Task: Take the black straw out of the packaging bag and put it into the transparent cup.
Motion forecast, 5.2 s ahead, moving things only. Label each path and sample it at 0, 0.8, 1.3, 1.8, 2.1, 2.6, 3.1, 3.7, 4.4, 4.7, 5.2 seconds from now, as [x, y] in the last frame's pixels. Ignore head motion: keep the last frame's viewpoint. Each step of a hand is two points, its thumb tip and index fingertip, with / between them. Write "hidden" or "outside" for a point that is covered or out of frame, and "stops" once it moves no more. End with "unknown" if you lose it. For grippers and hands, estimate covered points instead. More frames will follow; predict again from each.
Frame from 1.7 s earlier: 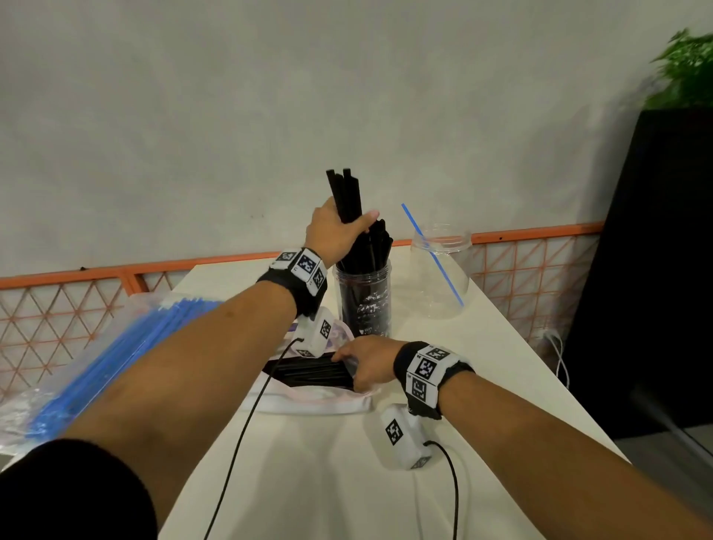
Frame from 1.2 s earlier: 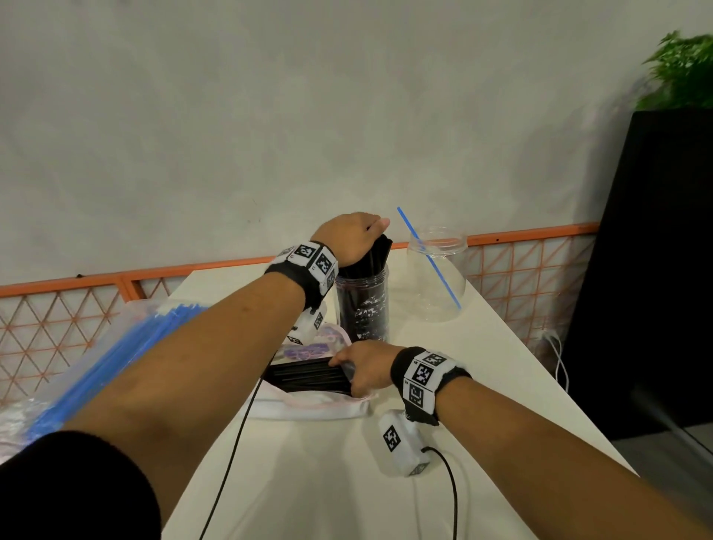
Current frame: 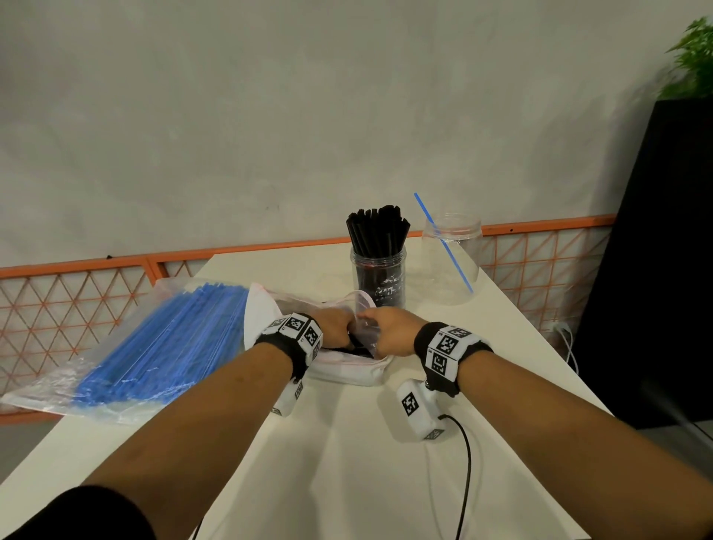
pink-edged clear plastic bag: [323, 340] [319, 342] [315, 343] [325, 350] [337, 359] [317, 361] [318, 349] [335, 350] [344, 345] stops
bunch of black straws: hidden [344, 335] [336, 336] [322, 305] [317, 272] [338, 322] [348, 336] [339, 198] [372, 205] [374, 242] [374, 244]
left hand: [351, 345]/[348, 336] [344, 338]/[343, 335] [337, 342]/[336, 340] [348, 315]/[337, 318] [343, 233]/[339, 254] [369, 289]/[362, 304] [378, 321]/[375, 328] [362, 178]/[362, 189] [391, 196]/[372, 178] [400, 186]/[397, 169] [403, 201]/[396, 185]
right hand: [377, 351]/[357, 315] [383, 337]/[365, 298] [380, 341]/[362, 305] [379, 347]/[359, 316] [369, 344]/[349, 335] [361, 324]/[349, 326] [374, 307]/[373, 247] [381, 304]/[376, 256] [391, 301]/[377, 256] [388, 302]/[375, 256] [394, 315]/[384, 301]

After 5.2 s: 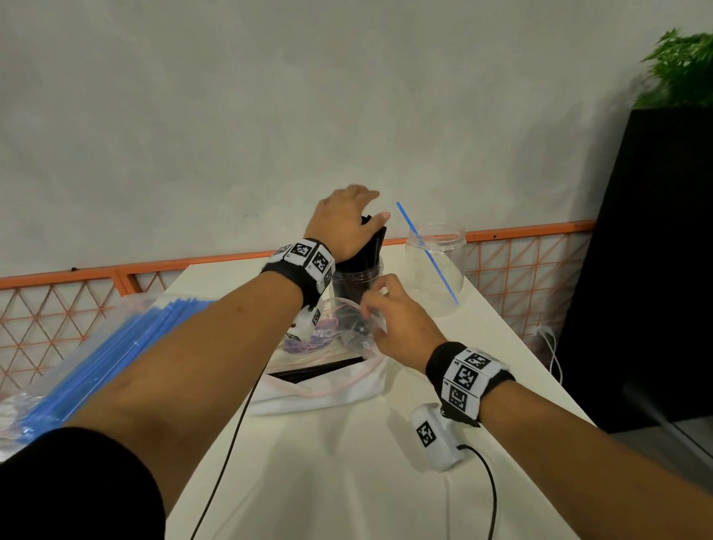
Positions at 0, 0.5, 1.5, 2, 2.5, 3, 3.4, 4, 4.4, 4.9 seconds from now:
pink-edged clear plastic bag: [323, 365] [312, 367] [309, 364] [310, 364] [307, 367] [314, 361] [316, 356] [315, 356] [320, 357] [317, 364]
bunch of black straws: hidden hidden [328, 338] [313, 298] [315, 307] [317, 206] [338, 188] [348, 255] [354, 260] hidden
left hand: [384, 213]/[376, 195] [343, 351]/[344, 347] [331, 353]/[337, 353] [335, 264]/[337, 267] [336, 289]/[338, 293] [334, 186]/[335, 189] [358, 173]/[359, 178] [363, 179]/[347, 136] [382, 223]/[378, 224] [378, 217]/[371, 224]
right hand: [377, 333]/[365, 319] [369, 352]/[359, 342] [373, 363]/[355, 324] [353, 335]/[359, 308] [356, 329]/[357, 263] [365, 324]/[355, 265] [364, 322]/[355, 268] [359, 322]/[353, 266] [349, 323]/[353, 265] [355, 345]/[366, 347]

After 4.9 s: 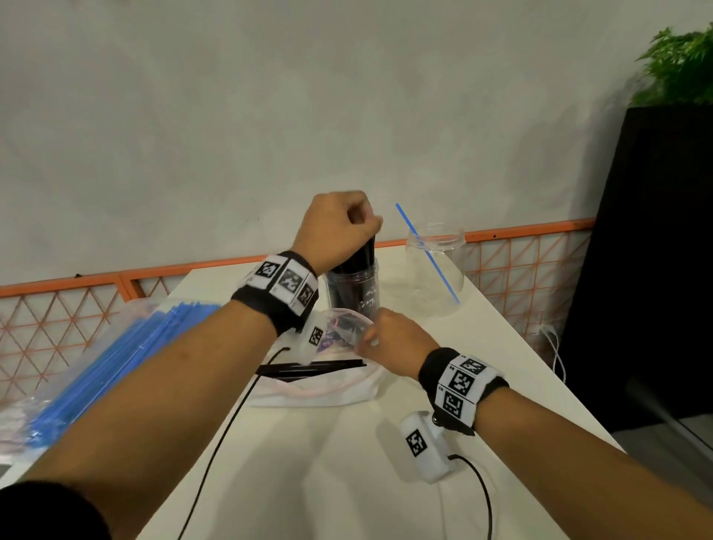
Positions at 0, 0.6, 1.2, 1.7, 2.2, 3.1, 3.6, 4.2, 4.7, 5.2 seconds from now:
pink-edged clear plastic bag: [320, 365] [316, 366] [313, 358] [309, 358] [314, 365] [315, 370] [312, 363] [315, 364] [318, 366] [307, 374]
bunch of black straws: hidden hidden [331, 348] [314, 345] [306, 334] [311, 299] [329, 177] [356, 243] [355, 255] hidden
left hand: [378, 218]/[371, 225] [337, 362]/[342, 347] [336, 353]/[341, 347] [323, 352]/[319, 356] [311, 342]/[318, 351] [327, 287]/[337, 295] [345, 171]/[354, 180] [367, 187]/[342, 130] [376, 213]/[376, 206] [324, 375]/[340, 352]
right hand: [358, 345]/[368, 347] [373, 370]/[341, 326] [360, 345]/[355, 309] [369, 349]/[355, 313] [377, 355]/[355, 322] [360, 333]/[353, 267] [361, 331]/[350, 269] [361, 328]/[354, 268] [375, 334]/[365, 311] [362, 366]/[354, 363]

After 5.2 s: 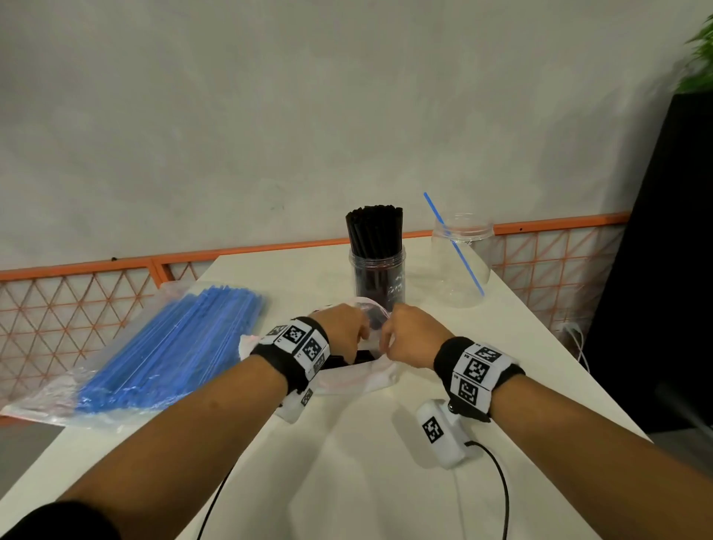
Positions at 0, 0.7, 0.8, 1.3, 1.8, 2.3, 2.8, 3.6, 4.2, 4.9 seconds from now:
pink-edged clear plastic bag: [334, 356] [329, 346] [330, 343] [333, 340] [342, 342] [343, 354] [343, 359] [333, 334] [338, 333] [344, 331]
bunch of black straws: hidden [361, 359] [361, 356] [358, 352] [344, 320] [328, 307] [349, 306] [351, 289] [354, 163] [369, 194]
left hand: [350, 359]/[365, 338] [353, 378]/[373, 353] [355, 372]/[371, 350] [357, 362]/[361, 360] [355, 333]/[361, 327] [361, 309]/[356, 311] [369, 273]/[370, 282] [374, 282]/[376, 287] [374, 145]/[373, 151] [391, 187]/[378, 190]
right hand: [388, 351]/[380, 348] [397, 370]/[391, 367] [396, 367]/[390, 364] [403, 354]/[393, 356] [414, 355]/[419, 356] [388, 351]/[366, 334] [393, 359]/[378, 349] [390, 311]/[384, 252] [391, 304]/[381, 257] [395, 306]/[385, 259]

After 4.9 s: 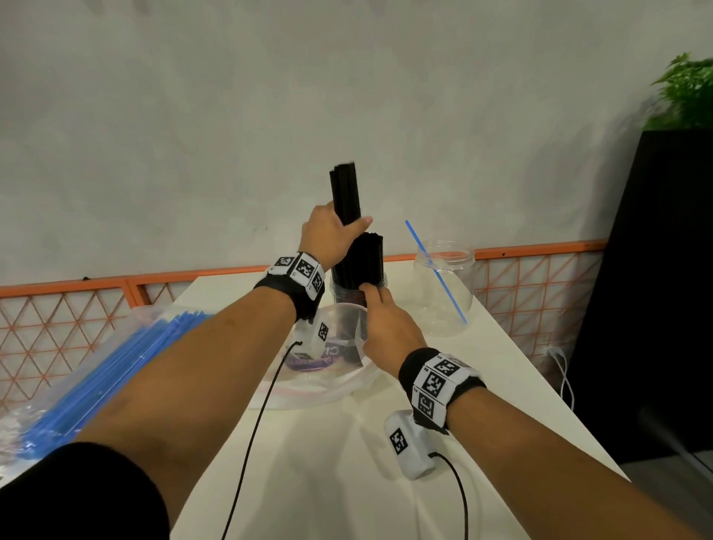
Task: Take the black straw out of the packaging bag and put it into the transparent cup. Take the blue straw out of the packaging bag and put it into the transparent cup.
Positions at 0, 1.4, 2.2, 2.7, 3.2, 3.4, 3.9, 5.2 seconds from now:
pink-edged clear plastic bag: [321, 364] [323, 370] [326, 445] [322, 482] [323, 493] [325, 487] stops
bag of blue straws: [102, 379] [102, 379] [102, 379] [102, 379] [102, 379] [102, 379] [152, 381] [142, 312]
wide transparent cup with one blue straw: [442, 289] [442, 289] [442, 289] [442, 289] [442, 289] [442, 289] [444, 275] [234, 251]
bunch of black straws: [349, 223] [361, 274] hidden hidden hidden hidden hidden hidden
left hand: [370, 217]/[358, 219] [375, 239]/[386, 222] [334, 382]/[324, 376] [304, 474]/[311, 423] [302, 490]/[312, 427] [257, 387]/[262, 377] [186, 371]/[154, 353] [126, 355]/[84, 346]
right hand: [373, 339]/[364, 289] [369, 331]/[363, 286] [343, 392]/[338, 361] [357, 467]/[357, 411] [362, 484]/[358, 425] [371, 360]/[368, 318] [433, 270]/[434, 239] [248, 258]/[221, 219]

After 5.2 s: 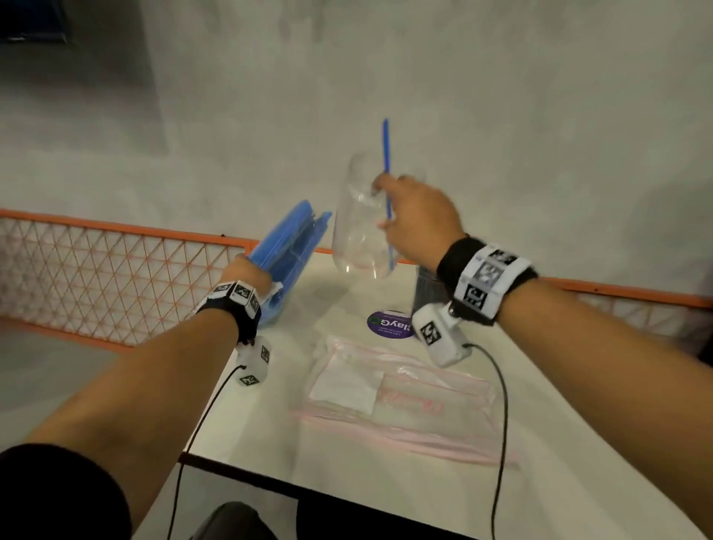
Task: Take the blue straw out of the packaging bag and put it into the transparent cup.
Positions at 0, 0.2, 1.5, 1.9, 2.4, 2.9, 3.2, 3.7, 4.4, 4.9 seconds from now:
bag of blue straws: [284, 256] [285, 230] [397, 243] [410, 293] [420, 290] [419, 291] [423, 289] [419, 288] [420, 293] [424, 297]
wide transparent cup with one blue straw: [373, 217] [367, 284] hidden hidden hidden hidden hidden hidden hidden hidden
left hand: [272, 282]/[247, 270] [263, 255]/[252, 245] [418, 156]/[410, 143] [419, 207]/[424, 204] [506, 168]/[498, 156] [501, 141]/[495, 155] [441, 160]/[433, 172] [367, 179]/[369, 165] [380, 244]/[362, 221] [400, 247]/[376, 230]
right hand: [385, 222]/[374, 192] [374, 284]/[356, 262] [432, 162]/[452, 148] [480, 196]/[480, 190] [498, 172]/[500, 173] [506, 148]/[505, 155] [541, 153]/[535, 156] [552, 155]/[545, 160] [480, 153]/[485, 134] [426, 280]/[449, 265]

